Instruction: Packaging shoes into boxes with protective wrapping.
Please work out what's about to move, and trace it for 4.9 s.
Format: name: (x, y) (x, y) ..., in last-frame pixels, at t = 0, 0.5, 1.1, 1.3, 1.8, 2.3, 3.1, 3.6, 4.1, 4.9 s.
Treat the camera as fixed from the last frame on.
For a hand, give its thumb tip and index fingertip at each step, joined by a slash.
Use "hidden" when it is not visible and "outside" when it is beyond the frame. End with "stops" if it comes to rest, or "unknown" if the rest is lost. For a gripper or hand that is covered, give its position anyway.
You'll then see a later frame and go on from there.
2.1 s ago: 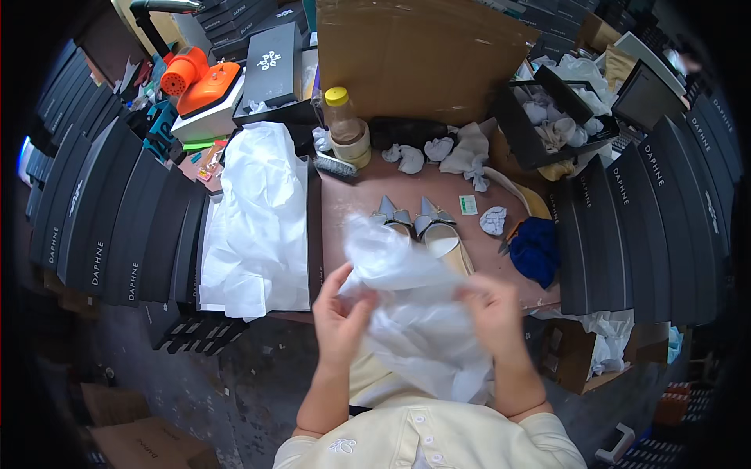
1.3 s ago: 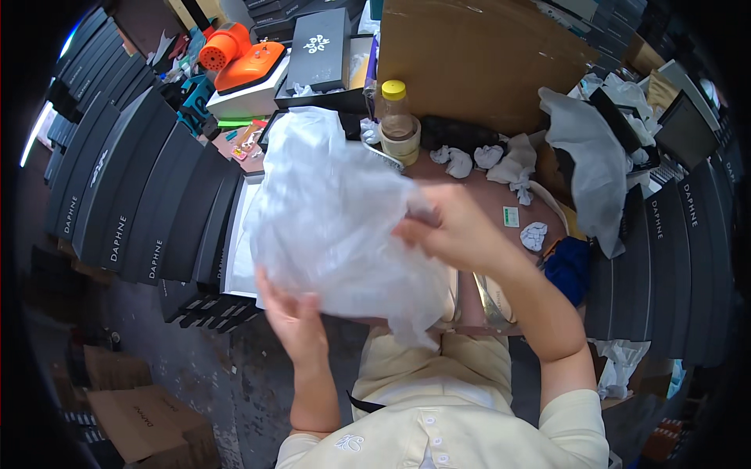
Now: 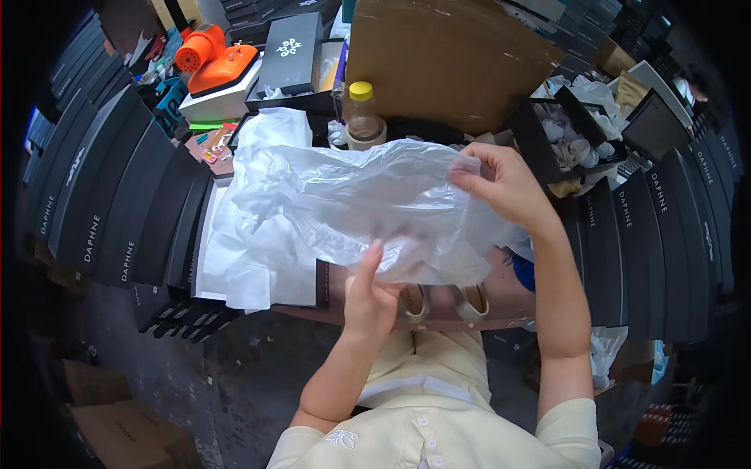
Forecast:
silver pointed high-heel shoe with bow: (413, 300) (405, 279) (409, 298) (399, 318) (395, 345) (388, 398) (413, 383) (393, 383) (401, 375) (408, 371)
translucent plastic wrap: (381, 211) (377, 195) (384, 223) (390, 236) (376, 239) (379, 311) (449, 314) (372, 305) (365, 295) (368, 293)
left hand: (382, 249)/(383, 227) (357, 222)/(359, 215) (367, 268)/(383, 258) (387, 305)/(382, 285) (380, 336)/(388, 293) (378, 364)/(393, 319) (411, 328)/(421, 298) (379, 322)/(390, 312) (403, 331)/(398, 314) (407, 329)/(403, 312)
right hand: (459, 173)/(465, 161) (404, 330)/(415, 313) (425, 363)/(445, 353) (413, 399)/(429, 381) (403, 201)/(402, 192) (409, 375)/(401, 341) (480, 429)/(480, 382) (401, 380)/(388, 355) (425, 351)/(427, 311) (446, 343)/(437, 280)

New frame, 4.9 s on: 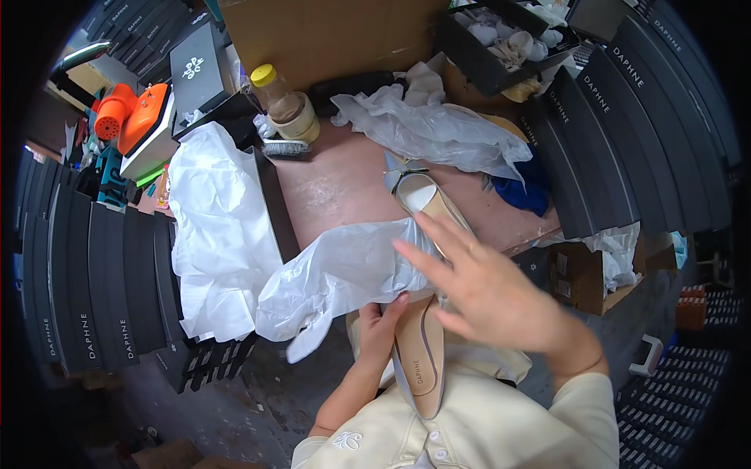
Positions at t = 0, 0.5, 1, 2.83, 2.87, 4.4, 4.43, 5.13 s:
silver pointed high-heel shoe with bow: (419, 340) (401, 324) (415, 326) (309, 233) stops
silver pointed high-heel shoe with bow: (425, 202) (425, 202) (425, 202) (425, 202) (425, 202) hidden hidden (467, 244)
translucent plastic wrap: (346, 272) (387, 275) (402, 260) (303, 188) stops
translucent plastic wrap: (434, 132) (434, 132) (434, 132) (438, 111) (442, 109) (415, 172) (417, 171) (407, 182)
left hand: (403, 295)/(396, 277) (381, 295)/(366, 269) (393, 312)/(376, 266) (435, 200)/(397, 169) (435, 180)/(403, 155) (350, 205)/(355, 187) (358, 209)/(361, 191) (370, 202)/(375, 190)
right hand: (445, 301)/(405, 237) (395, 351)/(383, 334) (411, 305)/(405, 289) (487, 96)/(486, 96) (495, 91)/(493, 92) (486, 115)/(507, 126) (484, 116)/(502, 122) (483, 273)/(490, 227)

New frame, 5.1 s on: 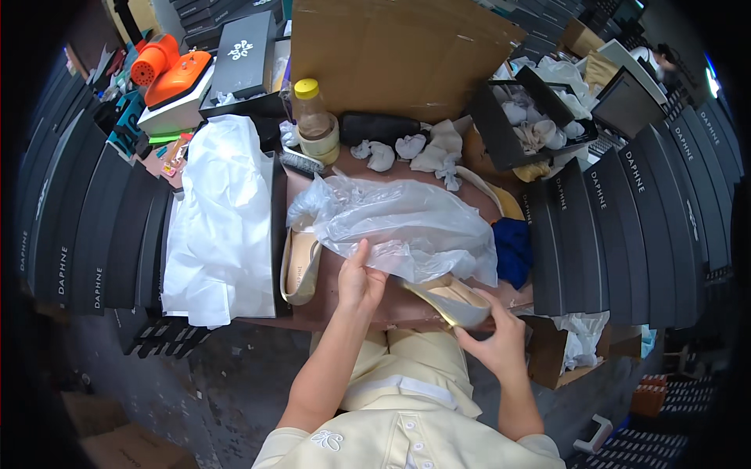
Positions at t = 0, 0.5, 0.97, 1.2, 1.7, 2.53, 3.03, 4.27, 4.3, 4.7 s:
silver pointed high-heel shoe with bow: (444, 299) (454, 352) (433, 332) (411, 332) (396, 345) (400, 344) (421, 344) (407, 369) (408, 370) (411, 364)
translucent plastic wrap: (405, 229) (403, 230) (395, 262) (413, 264) (403, 258) (397, 242) (419, 269) (385, 277) stops
left hand: (368, 238)/(374, 228) (365, 243)/(370, 233) (381, 315)/(392, 304) (400, 319)/(397, 314) (391, 339)/(397, 309) (396, 335)/(402, 310) (429, 302)/(424, 281) (407, 322)/(411, 306) (410, 323)/(412, 306) (418, 321)/(413, 303)
right hand: (452, 328)/(470, 289) (494, 394)/(503, 386) (443, 380)/(462, 378) (407, 395)/(430, 379) (415, 220)/(424, 213) (449, 232)/(453, 222) (435, 335)/(436, 310) (419, 361)/(413, 339) (422, 356)/(419, 332) (432, 320)/(448, 277)

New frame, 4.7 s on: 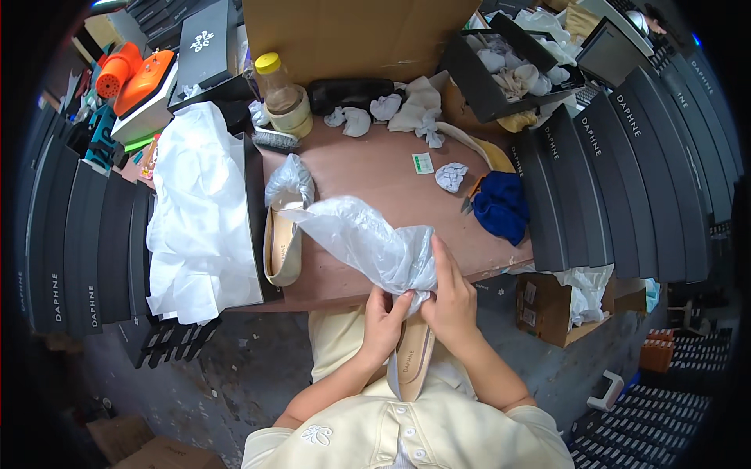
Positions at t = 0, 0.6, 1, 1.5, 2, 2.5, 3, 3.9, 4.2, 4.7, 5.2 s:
silver pointed high-heel shoe with bow: (412, 334) (420, 327) (402, 325) (415, 321) (419, 295) (406, 327) (385, 318) (364, 215) (314, 265) stops
translucent plastic wrap: (373, 246) (383, 258) (398, 291) (421, 273) (416, 244) (403, 250) (382, 243) (369, 182) (360, 186) stops
white fabric dust bag: (202, 205) (202, 205) (202, 205) (202, 205) (202, 205) (202, 205) (202, 205) (202, 205) (202, 205) (362, 96) (412, 107)
white fabric dust bag: hidden hidden hidden hidden hidden hidden hidden hidden (208, 302) (211, 274) (235, 232)
open black shoebox: (217, 234) (217, 234) (217, 234) (217, 234) (217, 234) (217, 234) (217, 234) (227, 234) (247, 247) stops
left hand: (411, 289)/(405, 270) (411, 297)/(414, 283) (399, 296)/(403, 275) (415, 304)/(396, 269) (428, 295)/(396, 248) (429, 299)/(394, 258) (408, 297)/(376, 255) (271, 312)/(259, 303) (265, 310)/(237, 291) (193, 314)/(184, 306) (182, 299)/(165, 265)
right hand: (426, 286)/(437, 239) (442, 295)/(445, 219) (414, 322)/(396, 311) (424, 307)/(421, 282) (442, 290)/(426, 268) (423, 263)/(387, 226) (402, 246)/(380, 221) (405, 255)/(408, 224) (253, 208)/(259, 151) (384, 85)/(389, 75) (257, 292)/(223, 254)

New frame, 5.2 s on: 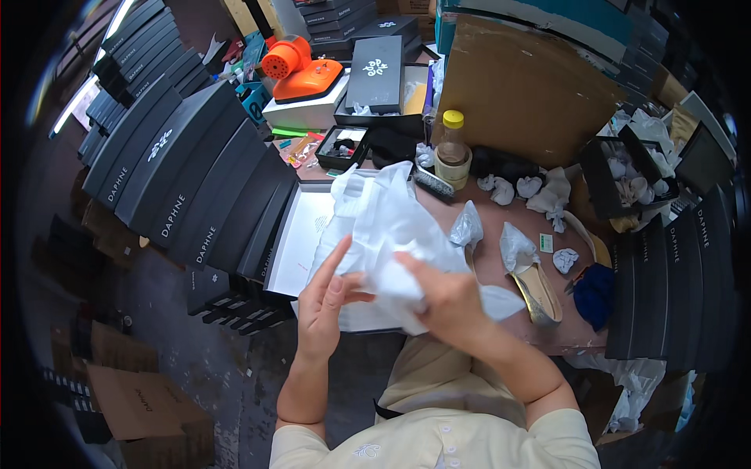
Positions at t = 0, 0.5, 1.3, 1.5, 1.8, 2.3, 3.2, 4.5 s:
silver pointed high-heel shoe with bow: (466, 234) (466, 234) (466, 234) (466, 234) (466, 234) (466, 234) (466, 234) (530, 363)
white fabric dust bag: (555, 195) (579, 211) stops
white fabric dust bag: (393, 246) (505, 221) (524, 242) (524, 242) (535, 280) (523, 270) (393, 202) (489, 229)
white ribbed foam sheet: (358, 299) (372, 250) (346, 246) (366, 247) (359, 251) (341, 251) stops
left hand: (347, 279)/(337, 245) (305, 242)/(300, 259) (391, 260)/(393, 232) (416, 256)/(419, 232) (396, 257)/(394, 241) (444, 286)/(450, 252) (327, 143)/(343, 120) (529, 314)/(550, 292)
right hand: (410, 299)/(402, 259) (484, 235)/(500, 200) (410, 246)/(415, 216) (438, 231)/(441, 206) (549, 203)/(550, 205) (522, 268)/(533, 260) (510, 311)/(528, 283) (546, 362)/(540, 340)

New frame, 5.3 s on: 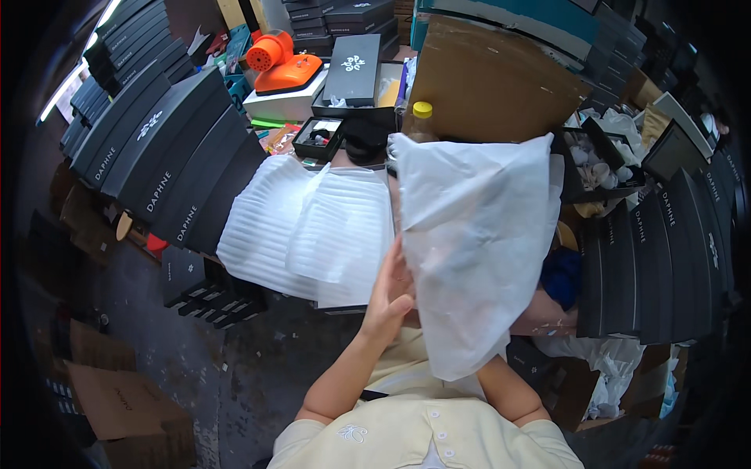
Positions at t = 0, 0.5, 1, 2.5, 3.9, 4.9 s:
white fabric dust bag: (555, 188) (555, 188) (555, 188) (555, 188) (442, 150) (495, 271)
white fabric dust bag: (475, 240) (404, 174) (535, 254) hidden hidden hidden
white ribbed foam sheet: (311, 229) (311, 229) (309, 230) (388, 237) (453, 256) (453, 256)
left hand: (420, 302)/(409, 247) (444, 249)/(418, 218) (312, 275)/(286, 270) (360, 257)/(362, 238) (440, 145)/(418, 150) (460, 231)/(467, 231)
right hand: (425, 303)/(434, 268) (528, 300)/(557, 240) (554, 274)/(528, 246) (507, 246)/(520, 235) (495, 297)/(512, 269) (481, 364)/(492, 329)

